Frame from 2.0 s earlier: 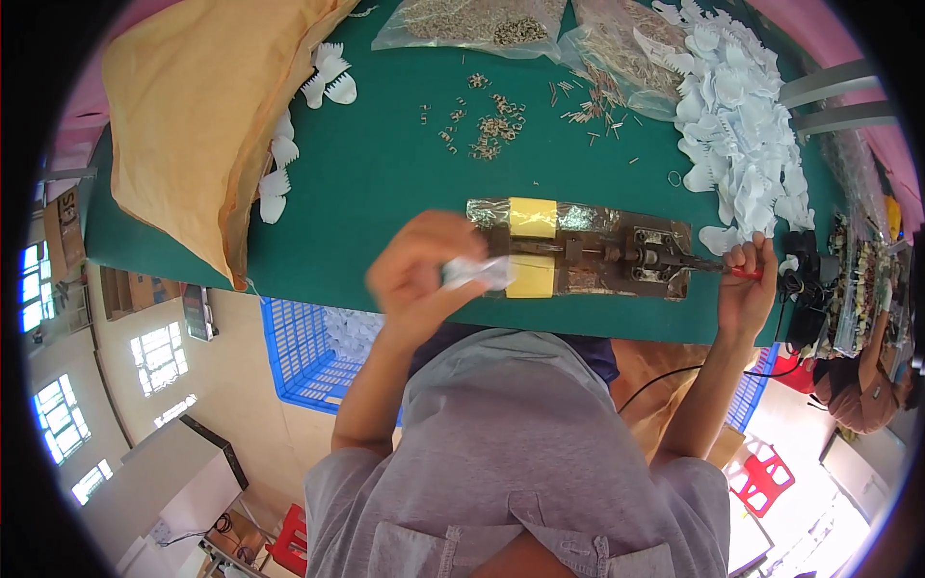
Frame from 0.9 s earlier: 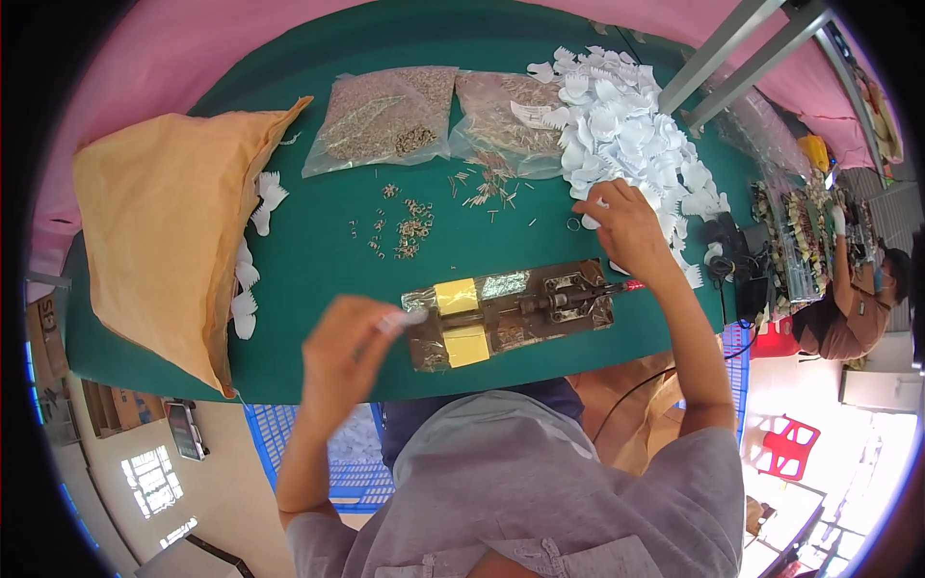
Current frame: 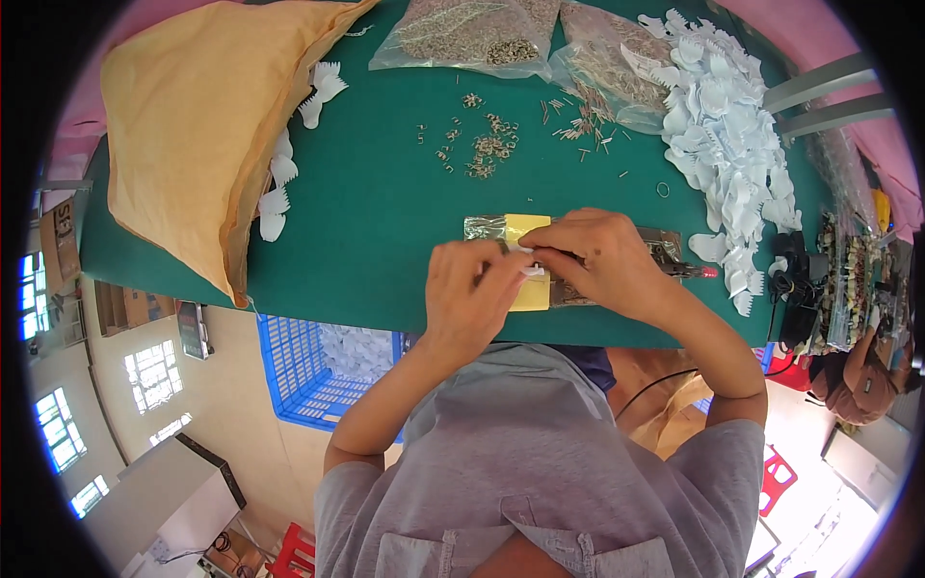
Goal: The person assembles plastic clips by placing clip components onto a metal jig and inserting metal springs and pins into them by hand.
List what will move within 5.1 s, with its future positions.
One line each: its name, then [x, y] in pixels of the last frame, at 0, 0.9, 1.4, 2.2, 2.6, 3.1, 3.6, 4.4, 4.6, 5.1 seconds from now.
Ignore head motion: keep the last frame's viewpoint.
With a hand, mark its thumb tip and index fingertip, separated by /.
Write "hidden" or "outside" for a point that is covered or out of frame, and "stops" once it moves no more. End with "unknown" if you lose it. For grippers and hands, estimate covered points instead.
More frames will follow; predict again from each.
small metal spring: hidden hidden hidden hidden hidden hidden hidden [510, 130] [520, 197] [528, 258]
left hand: [518, 278]/[521, 258] [517, 274]/[529, 233] unknown
right hand: [541, 257]/[526, 242] [602, 190]/[601, 179] [590, 154]/[592, 150] [551, 266]/[548, 252] [565, 196]/[562, 184] [524, 156]/[523, 149] [523, 139]/[520, 130] [517, 134]/[520, 128] [529, 190]/[534, 186] [539, 255]/[539, 247]

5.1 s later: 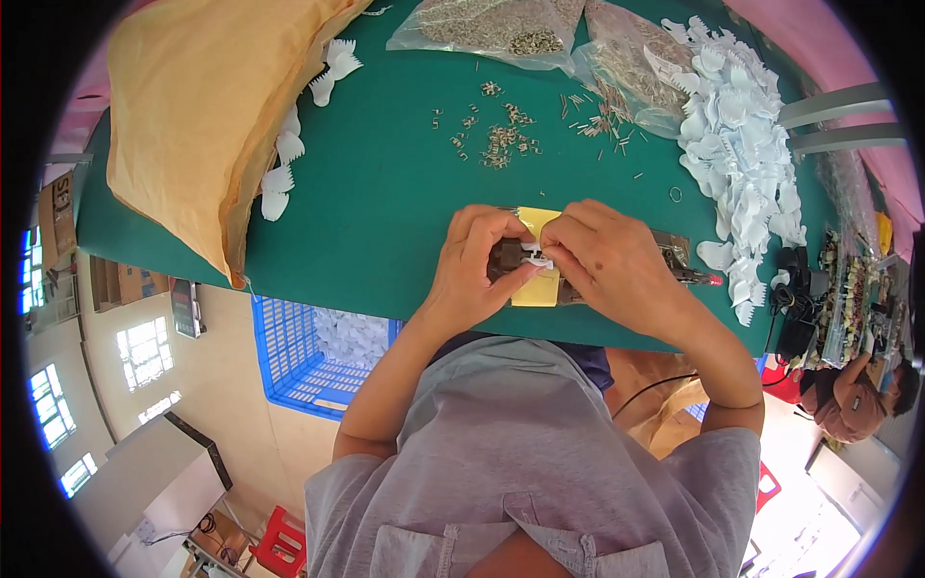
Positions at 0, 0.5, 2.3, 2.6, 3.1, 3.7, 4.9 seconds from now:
red-handled jig lever: [713, 280] [713, 280] [733, 282] [731, 284] [717, 281] stops
white plastic clip half: [538, 262] [536, 262] [535, 265] [383, 366] hidden hidden hidden
white plastic clip half: hidden hidden hidden hidden [274, 190] hidden [540, 267]
left hand: [526, 264]/[516, 225] [534, 269]/[520, 226] [543, 270]/[538, 252] [378, 340]/[359, 294] [278, 209]/[275, 195] [517, 285]/[538, 271] [526, 272]/[532, 260]
right hand: [550, 251]/[551, 242] [545, 262]/[553, 254] [781, 253]/[759, 270] [767, 256]/[754, 269] [761, 250]/[749, 247] [641, 178]/[645, 173] [562, 267]/[566, 256]

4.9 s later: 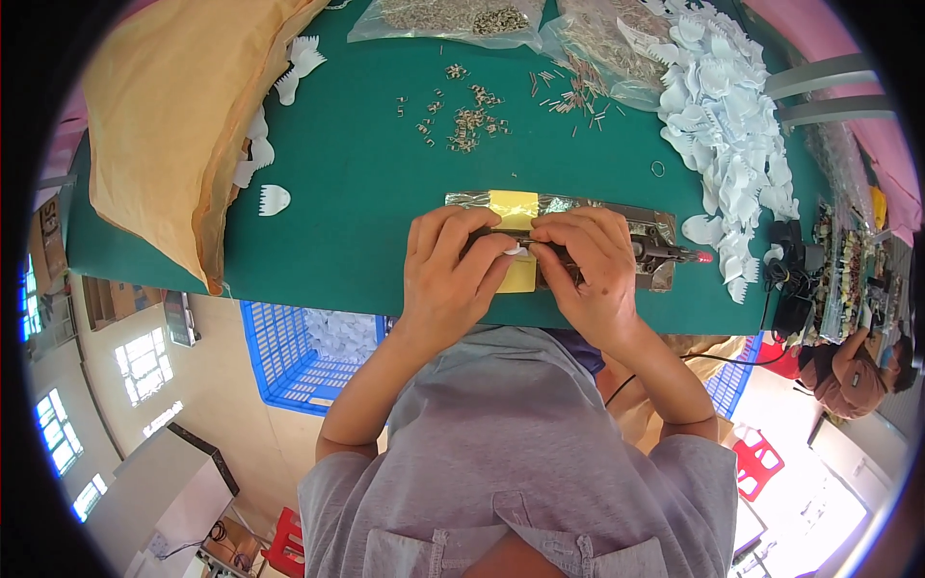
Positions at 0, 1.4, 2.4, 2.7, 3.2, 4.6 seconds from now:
white plastic clip half: hidden hidden [639, 32] [593, 96] [501, 231] [512, 229]
left hand: [503, 257]/[506, 245] [511, 254]/[503, 236] [507, 257]/[499, 238] [509, 251]/[496, 211] [507, 251]/[488, 188] [509, 253]/[495, 189]
right hand: [538, 250]/[541, 238] [546, 90]/[541, 84] [633, 75]/[628, 58] [539, 211]/[532, 196] [521, 240]/[518, 227] [513, 132]/[506, 126]

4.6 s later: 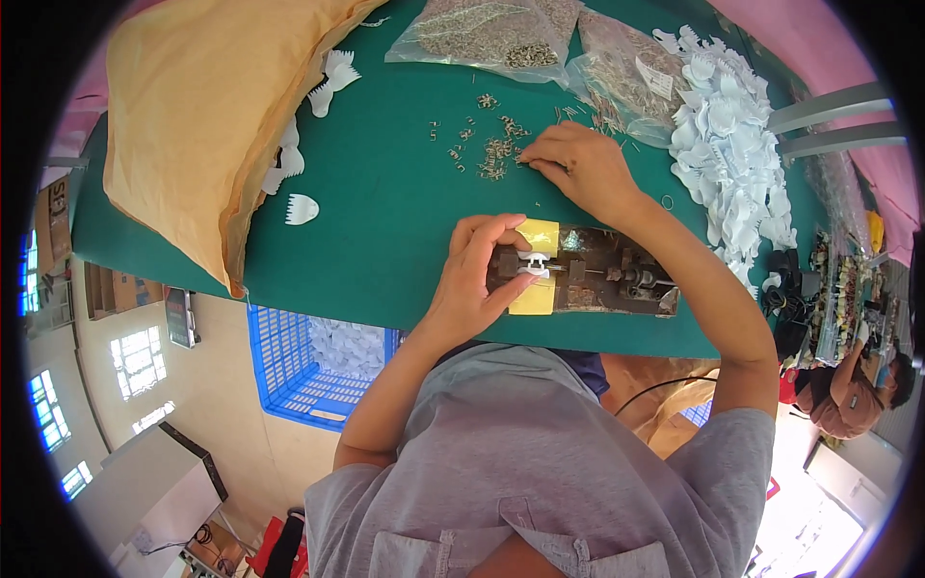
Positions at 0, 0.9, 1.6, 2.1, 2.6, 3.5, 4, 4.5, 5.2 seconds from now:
red-handled jig lever: [703, 284] [703, 284] [703, 284] [703, 284] [736, 292] [705, 281] [720, 286] [722, 285] [705, 286]
white plastic clip half: [535, 270] [535, 271] [532, 273] [530, 272] [528, 269] [520, 267] [441, 345] hidden hidden
white plastic clip half: [533, 256] [528, 256] [527, 257] [530, 260] [528, 260] [521, 257] [440, 334] hidden hidden
white plastic clip half: [302, 210] [302, 210] [302, 210] [302, 210] [302, 210] [302, 210] [302, 210] [300, 211] [540, 283]
small metal spring: [519, 159] [534, 260] [532, 264] [531, 267] [529, 264] [520, 263] [441, 340] hidden hidden
left hand: [528, 278]/[520, 218] [529, 279]/[516, 218] [524, 280]/[516, 216] [535, 280]/[531, 260] [532, 275]/[528, 259] [527, 276]/[526, 259] [463, 352]/[450, 325] [307, 215]/[294, 199] [515, 301]/[534, 276]
right hand: [536, 165]/[530, 158] [546, 262]/[544, 255] [542, 268]/[550, 260] [589, 248]/[591, 223] [730, 299]/[725, 283] [727, 242]/[715, 223] [771, 266]/[762, 245] [749, 268]/[739, 254] [661, 158]/[661, 151]

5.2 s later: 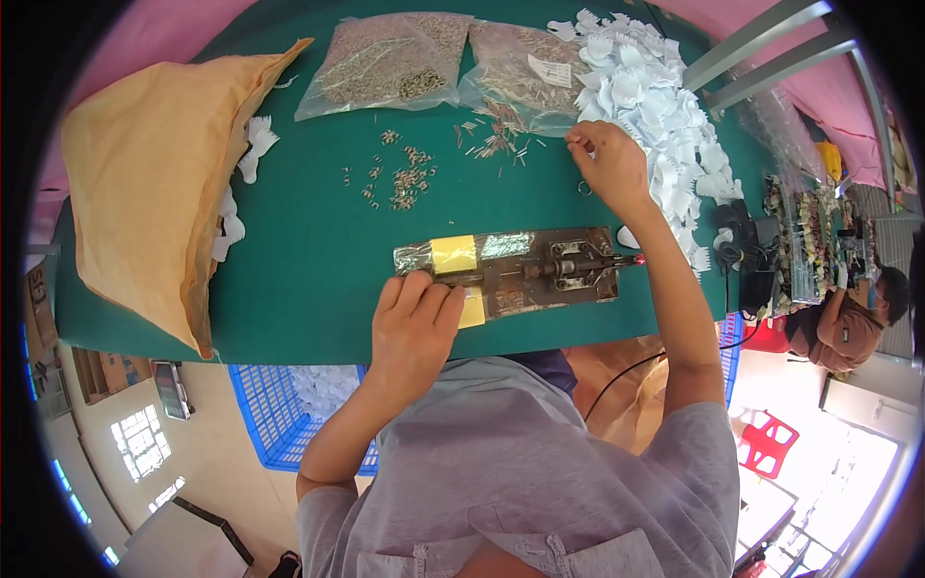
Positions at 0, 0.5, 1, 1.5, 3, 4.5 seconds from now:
white plastic clip half: hidden hidden [593, 206] hidden [452, 235] [448, 272]
white plastic clip half: hidden [597, 151] [579, 155] [571, 157] stops
left hand: [448, 317]/[459, 290] [446, 314]/[451, 293] [452, 298]/[455, 286] [467, 298]/[469, 285] [457, 294]/[459, 282] [462, 297]/[441, 248]
right hand: [574, 146]/[573, 139] [589, 156]/[596, 145] [596, 177]/[592, 165] [628, 198]/[619, 174] [447, 230]/[432, 220] [461, 273]/[462, 271]

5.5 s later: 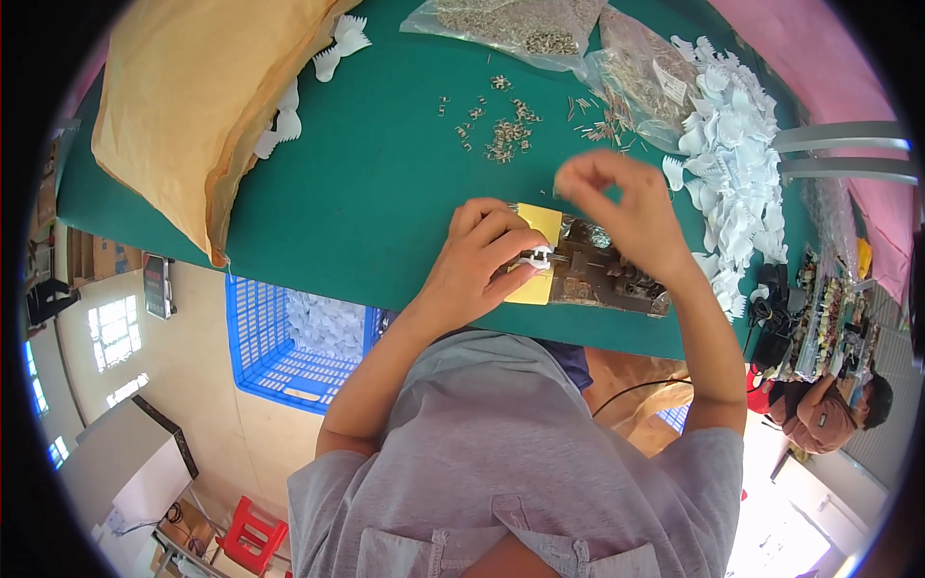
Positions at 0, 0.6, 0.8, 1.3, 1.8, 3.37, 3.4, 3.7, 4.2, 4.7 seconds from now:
small metal spring: [555, 192] [538, 254] [539, 256] [536, 255] [536, 257] [531, 256] [531, 255] [533, 255] [537, 257] [527, 256]
thin metal pin: hidden hidden hidden hidden hidden [585, 176] [578, 190] [553, 256] stops
right hand: [566, 185]/[567, 181] [543, 260]/[551, 255] [544, 264]/[551, 262] [548, 255]/[559, 250] [591, 217]/[593, 214] [584, 188]/[593, 184] [580, 198]/[588, 193] [561, 262]/[563, 250] [719, 309]/[719, 283] [697, 298]/[701, 282]

